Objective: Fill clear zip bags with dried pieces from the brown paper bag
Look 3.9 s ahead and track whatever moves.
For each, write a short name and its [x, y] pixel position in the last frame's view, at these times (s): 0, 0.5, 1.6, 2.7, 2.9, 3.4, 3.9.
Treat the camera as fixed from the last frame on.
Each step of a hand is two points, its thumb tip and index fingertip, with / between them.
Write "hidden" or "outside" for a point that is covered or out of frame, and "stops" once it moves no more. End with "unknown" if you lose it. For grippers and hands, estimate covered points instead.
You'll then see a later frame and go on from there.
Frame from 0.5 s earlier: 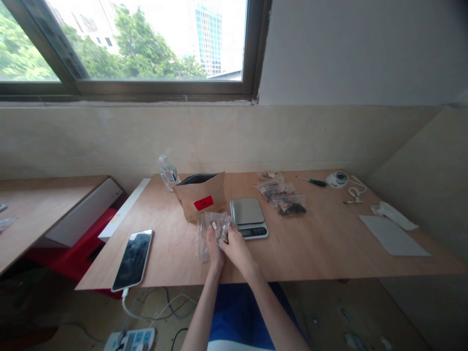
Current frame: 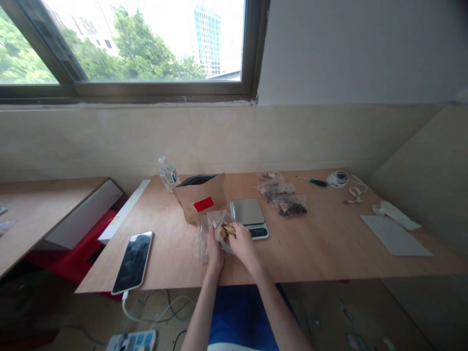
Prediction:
handful of tan dried pieces: [227, 231] [227, 189] [196, 187] hidden hidden hidden hidden
right hand: [232, 233]/[224, 228] [227, 188]/[224, 188] [202, 189]/[188, 191] [203, 186]/[191, 184] [200, 184]/[190, 189] [223, 213]/[215, 216] [215, 252]/[210, 227]

